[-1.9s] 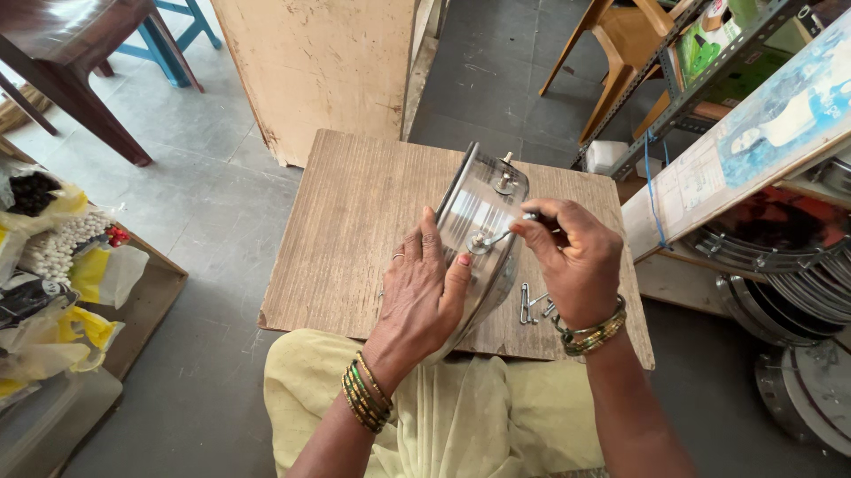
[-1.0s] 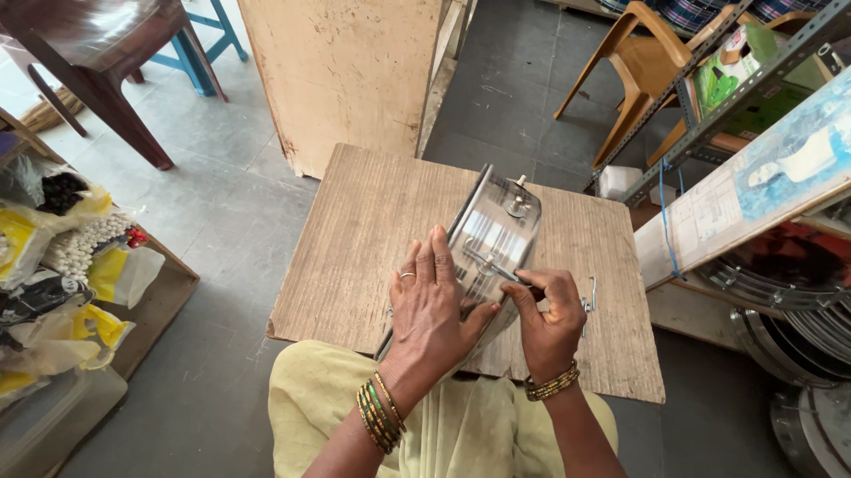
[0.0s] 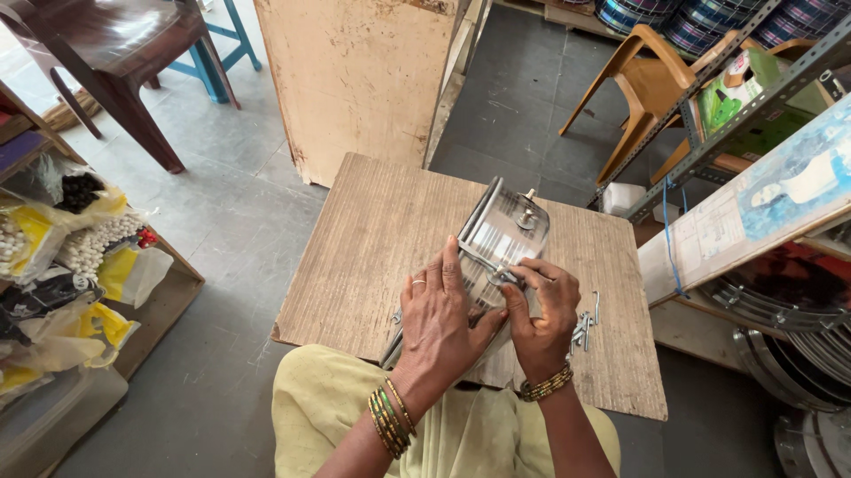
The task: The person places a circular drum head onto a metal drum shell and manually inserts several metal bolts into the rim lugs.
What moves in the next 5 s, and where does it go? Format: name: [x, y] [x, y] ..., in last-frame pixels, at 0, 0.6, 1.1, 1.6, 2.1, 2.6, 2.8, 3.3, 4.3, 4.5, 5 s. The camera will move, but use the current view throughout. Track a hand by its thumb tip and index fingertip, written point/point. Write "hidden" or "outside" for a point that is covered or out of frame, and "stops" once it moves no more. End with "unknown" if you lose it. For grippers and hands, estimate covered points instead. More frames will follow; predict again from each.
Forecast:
steel drum with white head: [484, 275] [482, 282] [492, 291] [482, 288] [491, 283] [490, 290] [487, 290] [486, 284] [500, 293] stops
metal hook bolt: [485, 262] [490, 278] [502, 283] [489, 274] [496, 269] [494, 269] [491, 269] [491, 259] [507, 272] stops
left hand: [503, 313]/[443, 237] [471, 281]/[459, 235] [476, 279]/[472, 247] [467, 275]/[458, 247] [476, 273]/[463, 242] [470, 273]/[464, 240] [467, 270]/[462, 238] [473, 275]/[458, 245] [488, 291]/[471, 255] stops
right hand: [504, 283]/[515, 271] [516, 289]/[522, 281] [518, 302]/[532, 295] [514, 293]/[520, 283] [522, 291]/[530, 285] [518, 285]/[527, 281] [520, 274]/[543, 262] [517, 261]/[523, 254] [534, 283]/[545, 274] [535, 275]/[542, 270] [534, 283]/[543, 272]

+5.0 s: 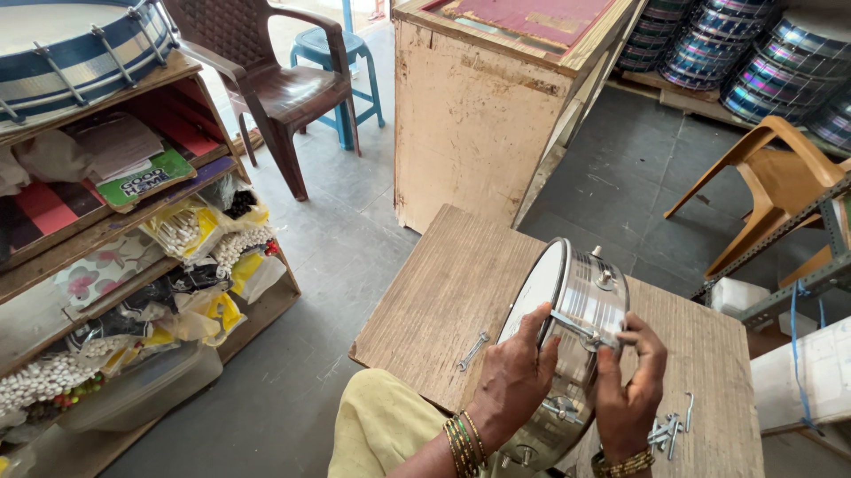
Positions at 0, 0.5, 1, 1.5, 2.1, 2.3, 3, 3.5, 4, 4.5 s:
metal hook bolt: [578, 331] [577, 322] [579, 321] [573, 323] [581, 326] [579, 321] [583, 321] [582, 324] [574, 320] [571, 315]
left hand: [555, 342]/[545, 304] [552, 335]/[544, 296] [551, 338]/[542, 298] [549, 336]/[536, 302] [555, 340]/[544, 306] [556, 339]/[546, 305] [557, 341]/[545, 305] [557, 337]/[546, 303] [548, 334]/[536, 301] [540, 327]/[529, 297]
right hand: [607, 346]/[618, 338] [606, 343]/[609, 334] [599, 342]/[611, 332] [602, 336]/[605, 332] [606, 343]/[609, 336] [610, 335]/[607, 333] [606, 336]/[608, 333] [603, 338]/[608, 332] [594, 340]/[599, 327] [587, 329]/[594, 319]

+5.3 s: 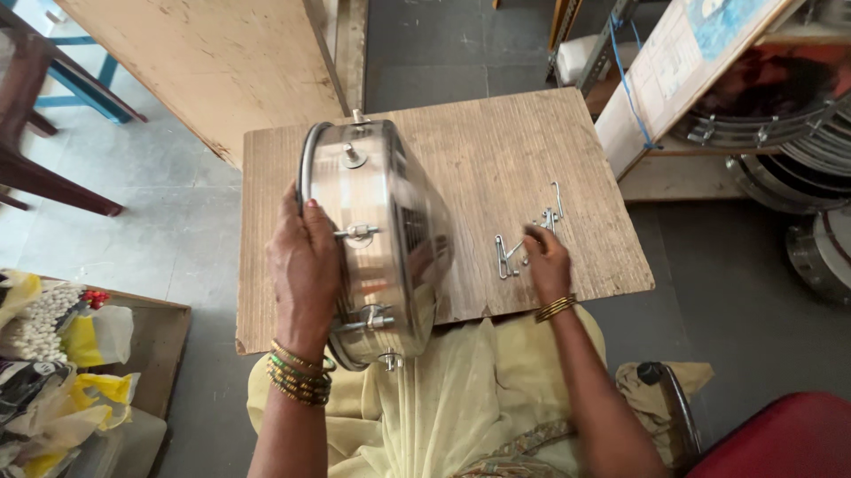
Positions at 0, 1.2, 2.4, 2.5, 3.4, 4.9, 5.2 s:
steel drum with white head: [372, 242] [386, 237] [346, 288] [345, 289] [346, 283] [370, 276] [361, 288]
metal hook bolt: hidden [517, 217] [334, 226] [330, 235] [394, 215] [356, 238] [364, 244]
left hand: [311, 204]/[301, 180] [340, 192]/[316, 159] [315, 293]/[282, 245] [318, 294]/[284, 246] [316, 290]/[278, 242] [338, 261]/[297, 219] [342, 286]/[296, 235]
right hand: [526, 239]/[527, 227] [513, 217]/[511, 206] [339, 223]/[324, 199] [329, 227]/[313, 203] [417, 217]/[424, 203] [397, 247]/[408, 223] [404, 235]/[409, 219]

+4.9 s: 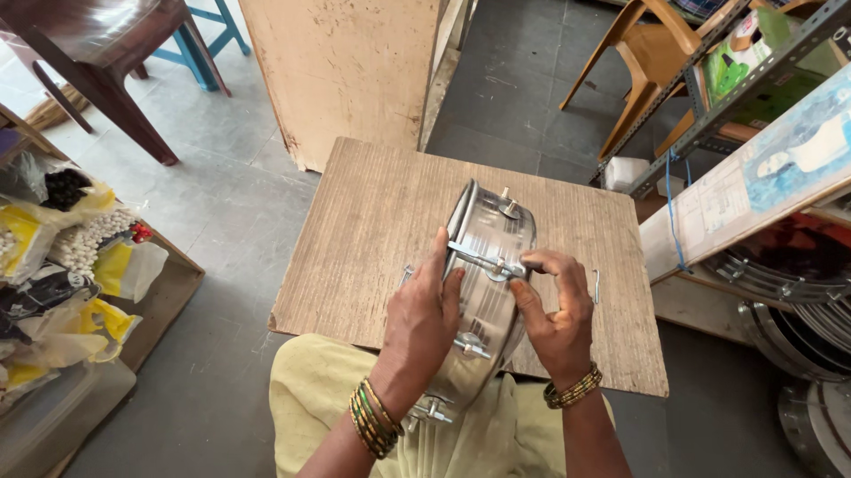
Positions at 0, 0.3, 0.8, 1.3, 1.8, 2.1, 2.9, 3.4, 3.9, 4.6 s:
steel drum with white head: [481, 295] [475, 301] [470, 300] [473, 306] [476, 311] stops
metal hook bolt: [479, 259] [479, 267] [473, 266] [480, 271] [489, 281] [492, 286] [490, 290] [486, 287] stops
left hand: [457, 273]/[438, 227] [458, 294]/[437, 239] [455, 297]/[428, 244] [462, 302]/[437, 248] [467, 309]/[444, 252] [470, 315]/[447, 259] [467, 319]/[446, 262] [464, 313]/[443, 259] stops
right hand: [513, 278]/[528, 261] [518, 271]/[525, 259] [517, 268]/[519, 256] [522, 261]/[520, 258] [537, 255]/[546, 229] [527, 251]/[543, 224] [534, 275]/[548, 245] [521, 300]/[525, 284] [520, 295]/[519, 282] [513, 291]/[515, 288]

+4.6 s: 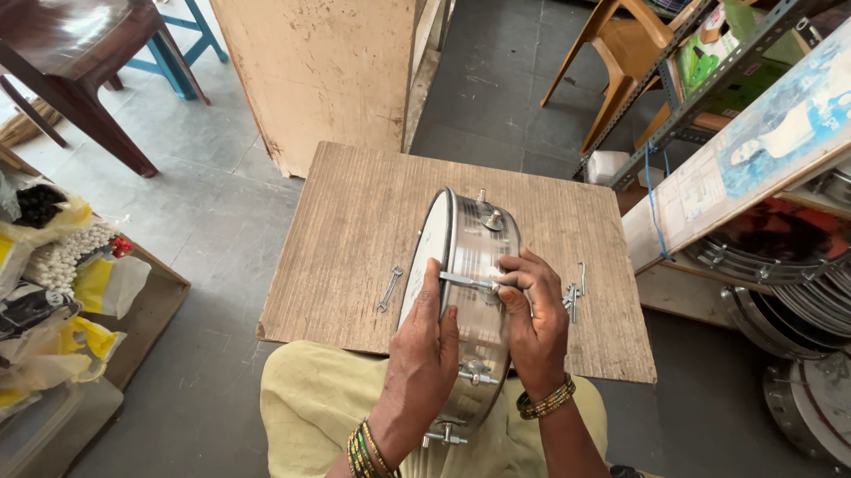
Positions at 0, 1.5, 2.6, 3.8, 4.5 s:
metal hook bolt: [469, 281] [440, 308] [447, 313] stops

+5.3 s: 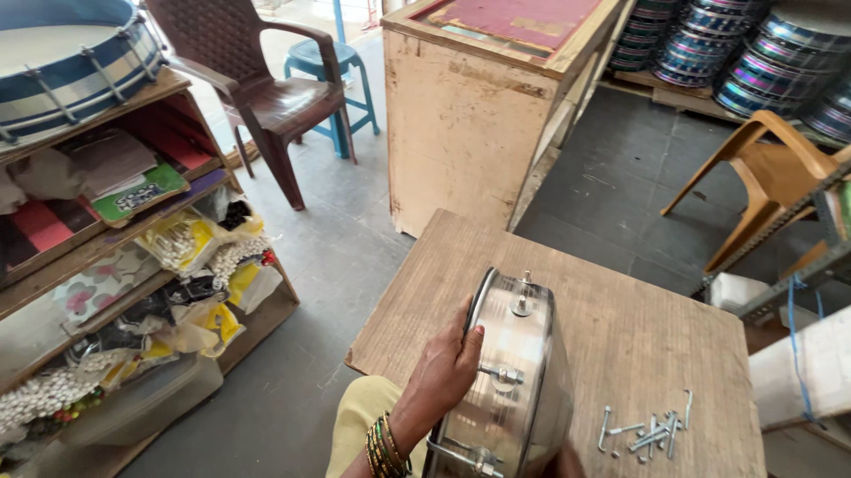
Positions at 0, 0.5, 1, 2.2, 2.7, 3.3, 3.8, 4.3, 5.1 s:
steel drum with white head: [511, 378] [513, 374] [529, 361] [557, 366] [554, 364] [553, 361] [549, 358] [547, 357] [532, 359]
metal hook bolt: [604, 429] [604, 429] [604, 429] [604, 429] [604, 429] [603, 425] [625, 409] [606, 353] [548, 331]
left hand: [478, 327]/[470, 294] [481, 334]/[479, 305] [482, 355]/[478, 330] [504, 364]/[501, 329] [501, 363]/[500, 332] [504, 361]/[501, 325] [501, 357]/[499, 323] [507, 351]/[501, 308] [509, 359]/[501, 311]
right hand: [555, 406]/[544, 408] [533, 386]/[522, 384] [539, 379]/[530, 373] [628, 443]/[626, 434] [626, 442]/[623, 433] [618, 423]/[608, 413] [633, 414]/[633, 407] [628, 363]/[632, 352] [560, 327]/[565, 309]

